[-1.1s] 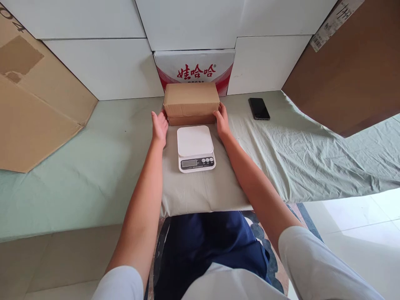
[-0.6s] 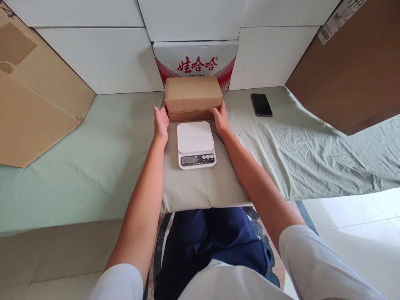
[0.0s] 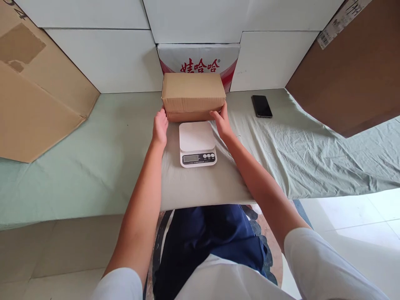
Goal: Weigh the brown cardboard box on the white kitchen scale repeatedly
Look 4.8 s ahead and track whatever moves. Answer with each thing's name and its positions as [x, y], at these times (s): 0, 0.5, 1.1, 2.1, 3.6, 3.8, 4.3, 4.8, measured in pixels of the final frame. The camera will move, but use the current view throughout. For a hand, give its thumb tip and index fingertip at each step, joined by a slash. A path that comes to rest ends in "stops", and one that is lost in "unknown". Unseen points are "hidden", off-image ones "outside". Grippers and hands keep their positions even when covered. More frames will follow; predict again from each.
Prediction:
small brown cardboard box: [194, 96] [199, 119] [198, 119] [197, 119] [195, 112] [192, 95] [195, 100] [195, 100]
left hand: [158, 111]/[167, 104] [164, 153]/[168, 133] [158, 152]/[160, 131] [148, 149]/[152, 130] [165, 147]/[166, 127] unknown
right hand: [211, 108]/[216, 96] [221, 143]/[225, 123] [222, 140]/[226, 121] [239, 131]/[240, 120] [223, 134]/[225, 111] [220, 102]/[220, 89] [215, 108]/[216, 98] [239, 103]/[245, 97]

